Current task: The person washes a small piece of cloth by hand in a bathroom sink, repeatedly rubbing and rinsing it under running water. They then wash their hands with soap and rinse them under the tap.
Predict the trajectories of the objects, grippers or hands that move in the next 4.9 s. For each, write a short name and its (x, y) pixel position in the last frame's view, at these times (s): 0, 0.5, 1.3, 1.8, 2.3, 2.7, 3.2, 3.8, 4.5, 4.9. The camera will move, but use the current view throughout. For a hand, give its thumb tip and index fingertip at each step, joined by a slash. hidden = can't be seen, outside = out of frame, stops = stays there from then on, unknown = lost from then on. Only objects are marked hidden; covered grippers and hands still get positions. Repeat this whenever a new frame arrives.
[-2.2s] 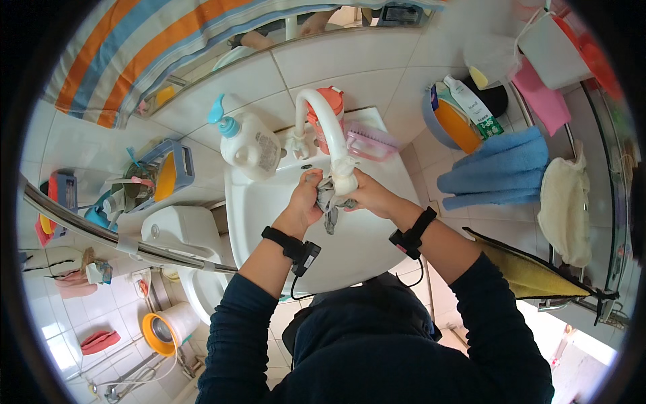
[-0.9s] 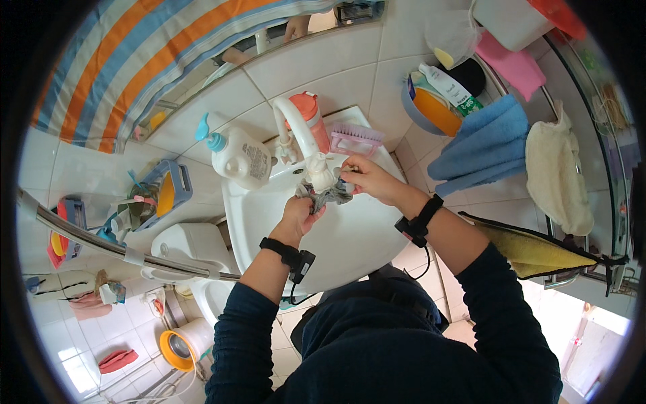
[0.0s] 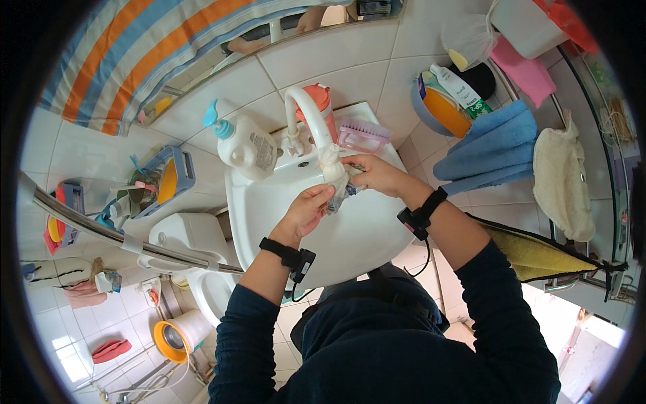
small grey cloth: (341, 192) (350, 185) (344, 200) (344, 197) (345, 193) (344, 197) (353, 184) (346, 193) (340, 202) (340, 199)
left hand: (330, 186)/(337, 186) (326, 171)/(340, 174) (328, 172)/(345, 168) (338, 171)/(348, 177) (335, 178)/(346, 174) (337, 174)/(346, 169) (340, 163)/(347, 161) (328, 166)/(332, 159) (319, 175)/(338, 172) (324, 176)/(333, 175)
right hand: (351, 182)/(338, 166) (352, 168)/(337, 161) (330, 182)/(334, 173) (340, 169)/(344, 172) (338, 173)/(339, 166) (341, 181)/(341, 170) (350, 174)/(349, 167) (347, 175)/(340, 180) (336, 167)/(339, 171) (335, 178)/(334, 181)

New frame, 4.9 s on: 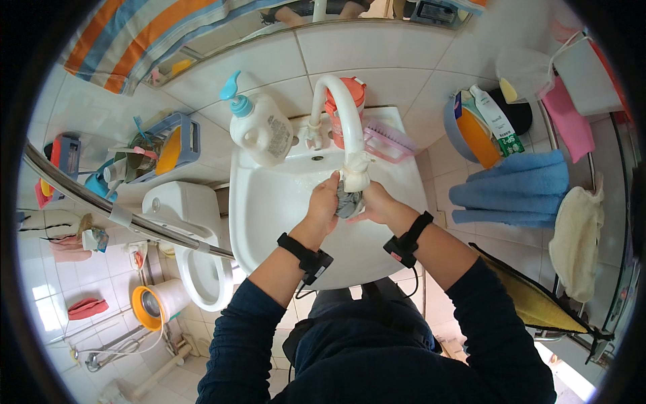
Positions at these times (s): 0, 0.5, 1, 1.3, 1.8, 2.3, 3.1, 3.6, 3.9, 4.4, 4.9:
left hand: (337, 176)/(347, 176) (342, 181)/(355, 183) (338, 176)/(345, 179) (340, 188)/(353, 191) (336, 173)/(351, 185) (338, 176)/(339, 186) (329, 178)/(334, 174) (341, 185)/(343, 181) (348, 185)/(352, 178) (341, 178)/(352, 179) (341, 174)/(351, 175)
right hand: (348, 180)/(346, 182) (341, 182)/(350, 184) (351, 175)/(353, 169) (349, 184)/(350, 175) (345, 183)/(350, 181) (350, 178)/(345, 182) (364, 196)/(359, 177) (360, 170)/(358, 165) (345, 183)/(345, 171) (341, 176)/(335, 174) (351, 175)/(347, 176)

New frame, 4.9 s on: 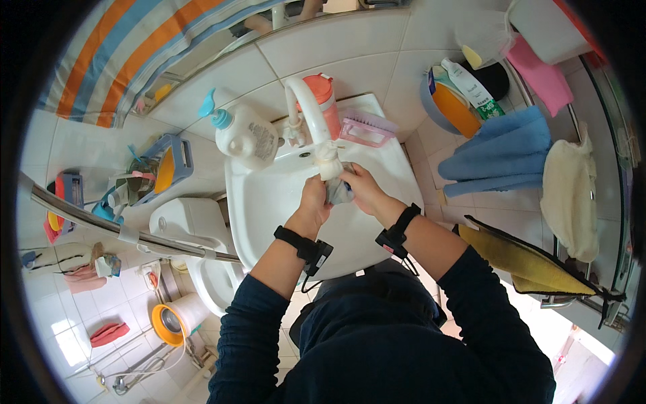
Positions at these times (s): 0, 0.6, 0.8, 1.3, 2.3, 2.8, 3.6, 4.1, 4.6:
small grey cloth: (339, 189) (342, 186) (343, 186) (345, 184) (341, 198) (337, 194) (347, 190) (352, 187) (344, 191)
left hand: (327, 166)/(338, 165) (331, 167)/(343, 172) (339, 166)/(339, 171) (331, 173)/(331, 163) (327, 184)/(342, 173) (335, 171)/(344, 171) (333, 168)/(348, 166) (334, 165)/(338, 169) (330, 168)/(344, 165)
right hand: (337, 166)/(334, 167) (339, 169)/(341, 172) (341, 166)/(339, 175) (352, 176)/(347, 160) (351, 168)/(347, 172) (330, 181)/(338, 181) (336, 176)/(340, 171) (346, 164)/(341, 169) (341, 167)/(345, 168)

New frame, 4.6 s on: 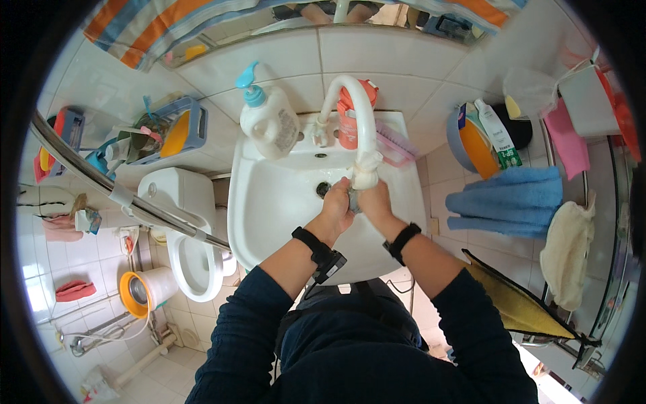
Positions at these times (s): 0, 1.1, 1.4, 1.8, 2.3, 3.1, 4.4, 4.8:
small grey cloth: (353, 201) (343, 204) (344, 199) (343, 194) (347, 190) (341, 193) hidden (346, 182)
left hand: (344, 175)/(359, 176) (341, 200)/(344, 190) (334, 199)/(333, 186) (334, 195)/(332, 172) (349, 202)/(348, 184) (329, 181)/(344, 191) (335, 174)/(347, 170) (348, 174)/(354, 170)
right hand: (357, 176)/(360, 178) (350, 183)/(352, 181) (343, 184)/(352, 180) (345, 184)/(355, 177) (350, 177)/(361, 174) (344, 189)/(346, 180) (345, 171)/(341, 162) (354, 164)/(353, 157)

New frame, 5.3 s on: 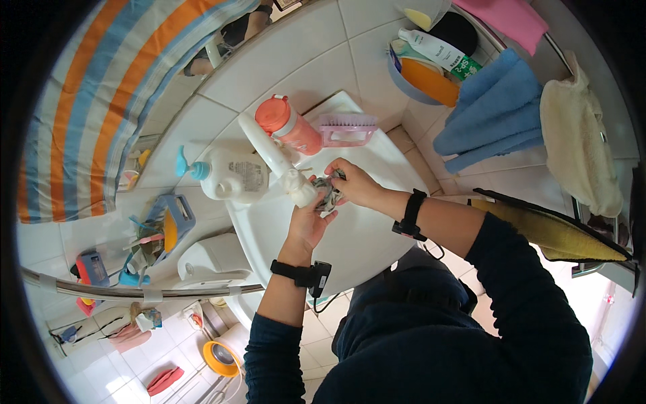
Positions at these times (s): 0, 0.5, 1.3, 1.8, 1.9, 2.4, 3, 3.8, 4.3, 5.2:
small grey cloth: (326, 193) (333, 189) (324, 191) (332, 201) (330, 202) (330, 196) (332, 200) (342, 187) (339, 200) (337, 191)
left hand: (318, 191)/(320, 181) (293, 183)/(302, 177) (318, 202)/(314, 186) (303, 191)/(302, 185) (303, 194)/(308, 192) (310, 188)/(318, 183) (321, 184)/(330, 185) (328, 182)/(329, 176) (315, 179)/(331, 176) (331, 183)/(330, 178)
right hand: (330, 182)/(326, 172) (336, 203)/(333, 163) (323, 198)/(311, 169) (319, 192)/(320, 189) (315, 185)/(316, 188) (323, 177)/(328, 177) (317, 189)/(319, 179) (340, 184)/(340, 173) (321, 173)/(331, 177) (330, 178)/(336, 172)

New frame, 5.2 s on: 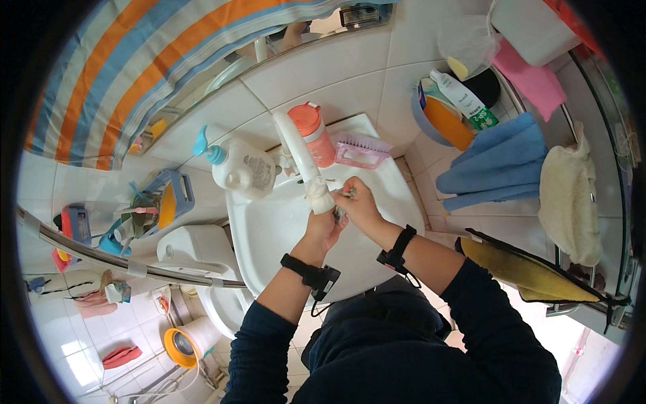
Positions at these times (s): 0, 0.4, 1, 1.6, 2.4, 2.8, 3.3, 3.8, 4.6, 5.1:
small grey cloth: (340, 206) (335, 211) (341, 200) (342, 211) (342, 233) (329, 228) (333, 229) hidden hidden hidden
left hand: (336, 197)/(336, 192) (316, 191)/(314, 183) (296, 175)/(293, 173) (323, 196)/(331, 198) (343, 228)/(337, 224) (303, 215)/(324, 222) (310, 205)/(313, 200) (326, 242)/(318, 240) (360, 268)/(358, 265) (349, 261)/(345, 256)
right hand: (336, 192)/(342, 188) (332, 196)/(332, 197) (344, 203)/(341, 193) (330, 210)/(330, 202) (326, 209)/(325, 216) (331, 229)/(330, 224) (315, 237)/(314, 234) (299, 212)/(294, 222) (290, 252)/(311, 254) (284, 250)/(307, 251)

